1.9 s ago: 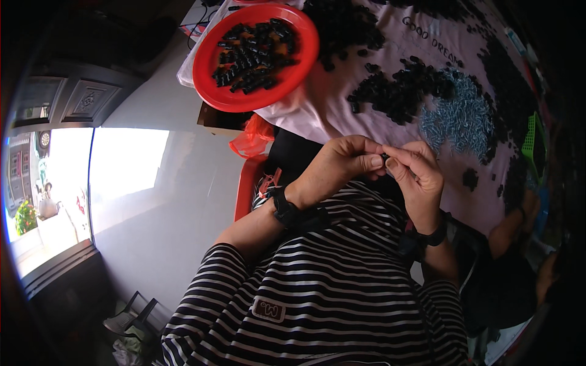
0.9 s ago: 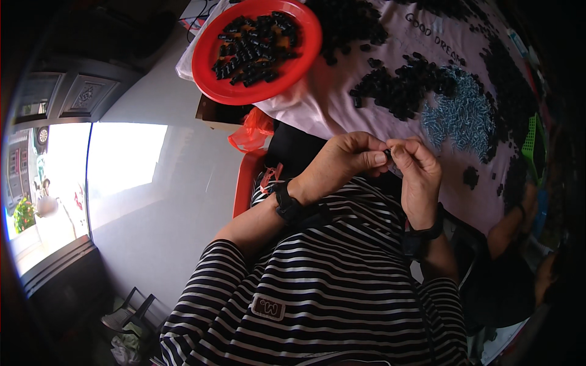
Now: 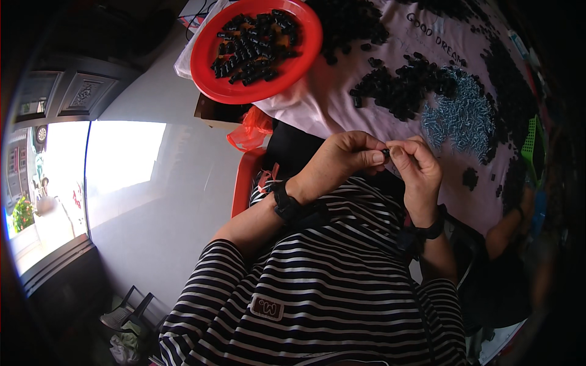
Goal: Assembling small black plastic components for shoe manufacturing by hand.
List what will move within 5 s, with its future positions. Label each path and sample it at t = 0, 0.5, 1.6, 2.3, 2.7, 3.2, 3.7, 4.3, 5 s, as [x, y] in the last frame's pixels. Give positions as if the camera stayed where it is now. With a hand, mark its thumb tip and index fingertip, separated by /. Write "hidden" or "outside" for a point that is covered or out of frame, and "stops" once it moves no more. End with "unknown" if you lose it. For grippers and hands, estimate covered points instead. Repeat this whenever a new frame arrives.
small black plastic cap: hidden hidden hidden hidden [401, 132] [391, 150] [391, 152] hidden hidden
left hand: [380, 154]/[384, 150] [378, 152]/[383, 148] [376, 146]/[380, 145] [377, 149]/[382, 150] [380, 151]/[385, 151] [382, 157]/[382, 152] [384, 150]/[387, 155] [388, 159]/[384, 169] [401, 136]/[404, 136]
right hand: [391, 149]/[389, 144] [388, 156]/[387, 141] [396, 130]/[399, 124] [399, 131]/[399, 126] [401, 136]/[401, 129] [394, 150]/[394, 143] [386, 162]/[394, 144] [385, 166]/[395, 157] [425, 130]/[427, 120]

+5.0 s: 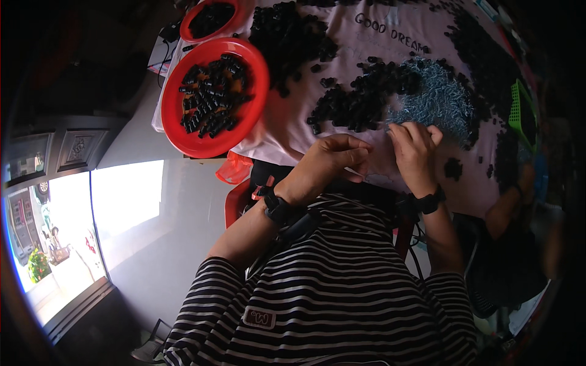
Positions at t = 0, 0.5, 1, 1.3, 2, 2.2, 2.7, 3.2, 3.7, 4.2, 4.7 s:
small black plastic component: hidden hidden hidden [354, 158] [362, 149] [362, 149] [361, 148] [362, 153] [358, 148] stops
small black plastic cap: hidden hidden hidden hidden hidden hidden hidden hidden [373, 131] [363, 143] [362, 146]
left hand: [364, 152]/[369, 149] [370, 135]/[372, 128] [369, 165]/[371, 158] [351, 155]/[358, 157] [358, 152]/[365, 146] [358, 151]/[363, 147] [356, 150]/[361, 147] [357, 155]/[361, 154] [355, 149]/[359, 149] [359, 151]/[360, 147] [358, 153]/[360, 155]
right hand: [394, 135]/[393, 126] [394, 131]/[393, 127] [388, 131]/[389, 130] [393, 127]/[398, 124] [372, 144]/[372, 136] [370, 145]/[369, 138] [371, 146]/[364, 132] [368, 129]/[371, 122] [378, 133]/[376, 127] [369, 144]/[367, 138] [362, 160]/[365, 146]

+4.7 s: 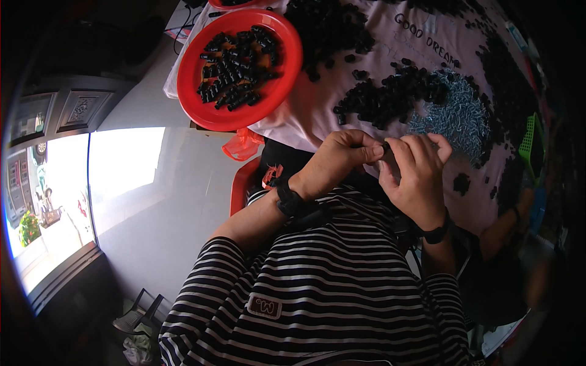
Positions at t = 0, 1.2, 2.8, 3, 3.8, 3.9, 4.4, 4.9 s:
left hand: [381, 151]/[381, 153] [391, 166]/[385, 178] [342, 100]/[367, 123] [340, 101]/[365, 135] [352, 83]/[353, 75] [354, 82]/[359, 74] [364, 86]/[368, 82] [362, 87]/[366, 82]
right hand: [384, 159]/[391, 147] [381, 172]/[392, 173] [399, 137]/[398, 126] [399, 137]/[398, 127] [398, 138]/[397, 128] stops

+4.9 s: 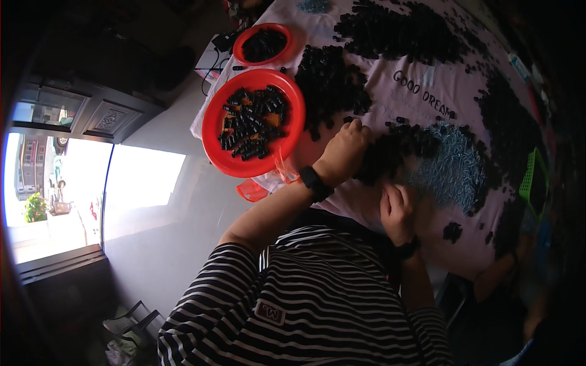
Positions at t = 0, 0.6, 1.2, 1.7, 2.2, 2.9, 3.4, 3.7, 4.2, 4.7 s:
small metal pin: hidden hidden hidden [391, 174] [392, 189] [376, 200] [372, 204] hidden hidden hidden
left hand: [359, 144]/[363, 139] [361, 149]/[367, 142] [354, 185]/[360, 174] [356, 199]/[362, 197] [361, 201]/[371, 192] [362, 206]/[369, 203] [367, 210]/[370, 203] [367, 211]/[372, 204] [367, 209]/[368, 202] [366, 208]/[368, 200]
right hand: [387, 192]/[386, 183] [387, 192]/[386, 183] [386, 189]/[387, 179] [390, 178]/[390, 170] [393, 195]/[395, 186] [381, 202]/[380, 196] [378, 206]/[376, 200] [377, 207]/[375, 200] [374, 207]/[373, 200] [384, 196]/[379, 183]

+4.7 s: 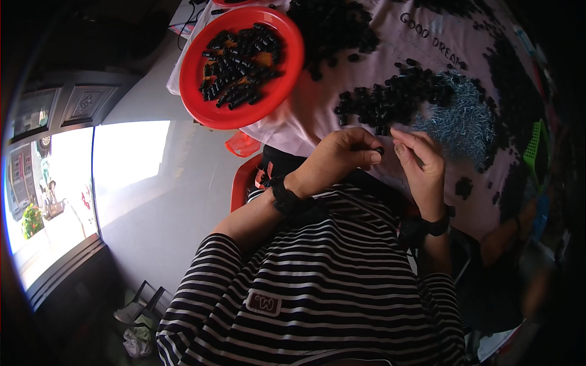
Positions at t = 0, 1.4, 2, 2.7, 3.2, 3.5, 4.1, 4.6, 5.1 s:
left hand: [380, 158]/[380, 149] [382, 163]/[382, 159] [383, 161]/[384, 150] [384, 157]/[385, 153] [383, 154]/[386, 157] [380, 156]/[382, 157] [382, 173]/[374, 182] [380, 155]/[377, 166] [385, 158]/[379, 169]
right hand: [399, 145]/[394, 131] [411, 116]/[412, 109] [396, 146]/[395, 138] [394, 154]/[392, 140] [383, 165]/[390, 141] [379, 169]/[386, 149] [375, 181]/[385, 176] [379, 170]/[390, 152] [379, 176]/[390, 169]

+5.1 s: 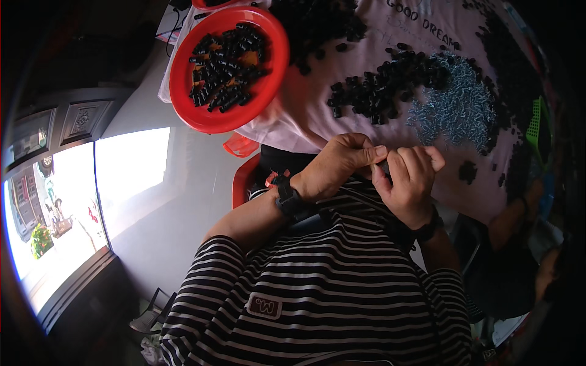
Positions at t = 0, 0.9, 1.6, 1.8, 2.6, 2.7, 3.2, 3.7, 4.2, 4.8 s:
small black plastic component: hidden hidden hidden hidden hidden hidden hidden [383, 139] [378, 140] [358, 134]
small metal pin: hidden hidden hidden hidden hidden hidden [418, 121] [389, 136] hidden hidden
left hand: [382, 148]/[376, 159] [372, 137]/[379, 139] [374, 145]/[379, 149] [373, 139]/[382, 147] [378, 133]/[375, 130] [371, 129]/[380, 117] [377, 134]/[375, 120] [379, 140]/[382, 140] [376, 140]/[379, 144] [354, 133]/[361, 134]
right hand: [378, 166]/[388, 158] [419, 126]/[424, 126] [414, 132]/[415, 125] [406, 130]/[406, 122] [417, 124]/[418, 112] [417, 124]/[417, 114] [420, 126]/[421, 117] [392, 138]/[392, 130] [384, 151]/[380, 132] [379, 113]/[378, 105]

